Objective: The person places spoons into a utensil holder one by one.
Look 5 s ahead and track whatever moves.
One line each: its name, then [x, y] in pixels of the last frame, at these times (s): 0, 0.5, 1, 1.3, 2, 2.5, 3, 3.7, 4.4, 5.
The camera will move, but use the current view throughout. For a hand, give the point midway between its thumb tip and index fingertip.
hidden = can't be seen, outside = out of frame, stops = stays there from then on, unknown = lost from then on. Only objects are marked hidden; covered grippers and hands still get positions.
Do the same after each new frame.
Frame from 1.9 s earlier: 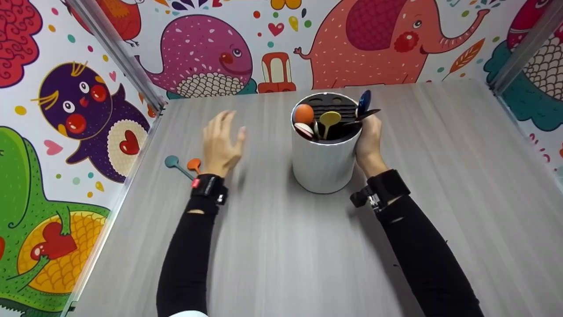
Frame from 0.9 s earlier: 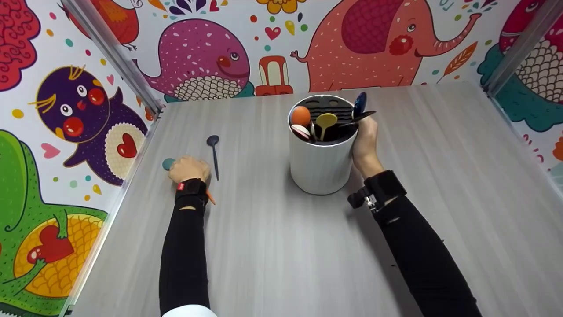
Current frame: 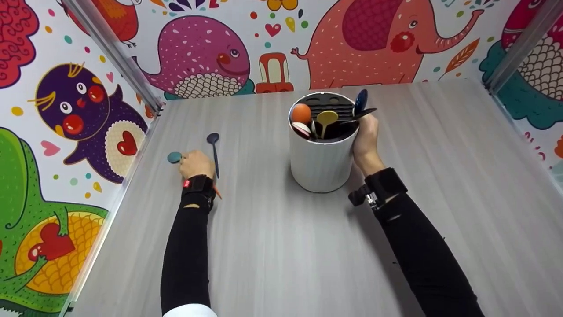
orange plastic spoon: [216, 189] [215, 150] [220, 152] [229, 147] [253, 133] [255, 121] [267, 134] [257, 120] [270, 115] [276, 116]
left hand: [198, 162] [210, 158] [214, 157] [225, 151] [258, 137] [264, 128] [267, 120] [239, 102] [250, 101] [266, 110]

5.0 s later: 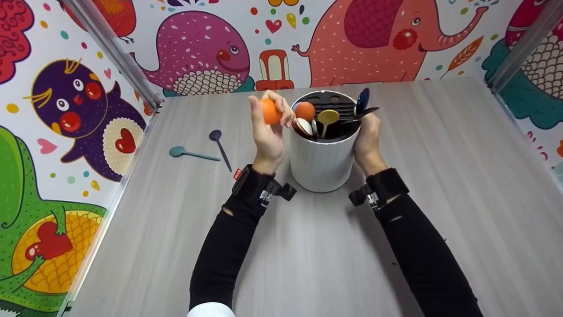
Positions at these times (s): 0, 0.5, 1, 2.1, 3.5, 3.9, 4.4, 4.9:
orange plastic spoon: [278, 116] [285, 120] [300, 128] [298, 127] stops
dark navy plastic spoon: [222, 149] [222, 149] [222, 149] [222, 149] [222, 149] [222, 149] [226, 149] [230, 156]
left hand: [267, 109] [280, 112] [300, 111] [302, 114] [236, 111] [224, 121] [226, 133] [229, 144]

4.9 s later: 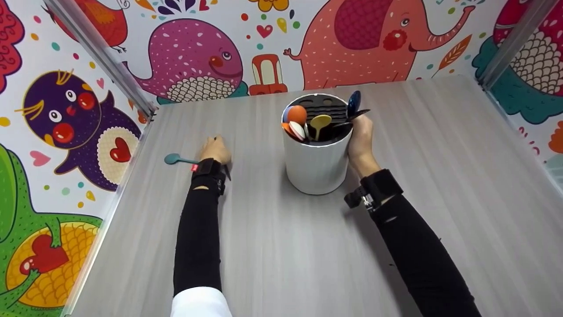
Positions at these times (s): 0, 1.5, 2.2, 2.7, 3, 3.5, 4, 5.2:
dark navy plastic spoon: [223, 163] [240, 158] [258, 138] [263, 159] [261, 148] [249, 133] [252, 116] [290, 129]
left hand: [224, 149] [266, 154] [262, 138] [262, 131] [252, 122] [224, 107] [225, 90] [285, 114]

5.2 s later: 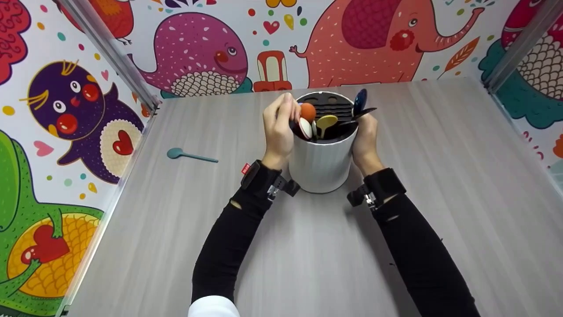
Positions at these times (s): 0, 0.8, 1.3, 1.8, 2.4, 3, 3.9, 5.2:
teal plastic spoon: [191, 156] [191, 156] [191, 156] [191, 156] [191, 156] [191, 156] [193, 157] [220, 147]
left hand: [290, 111] [304, 119] [309, 116] [308, 118] [285, 116] [237, 105] [186, 144] [220, 155]

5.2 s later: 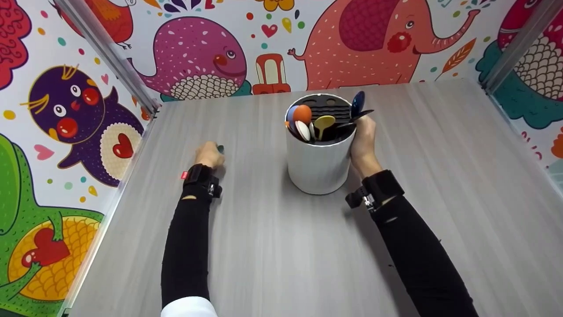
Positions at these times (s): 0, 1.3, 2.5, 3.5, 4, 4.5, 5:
teal plastic spoon: [219, 150] [251, 135] [252, 117] [271, 120] [283, 124] hidden hidden
left hand: [219, 157] [257, 135] [231, 92] [264, 106] [278, 109] [292, 113] unknown

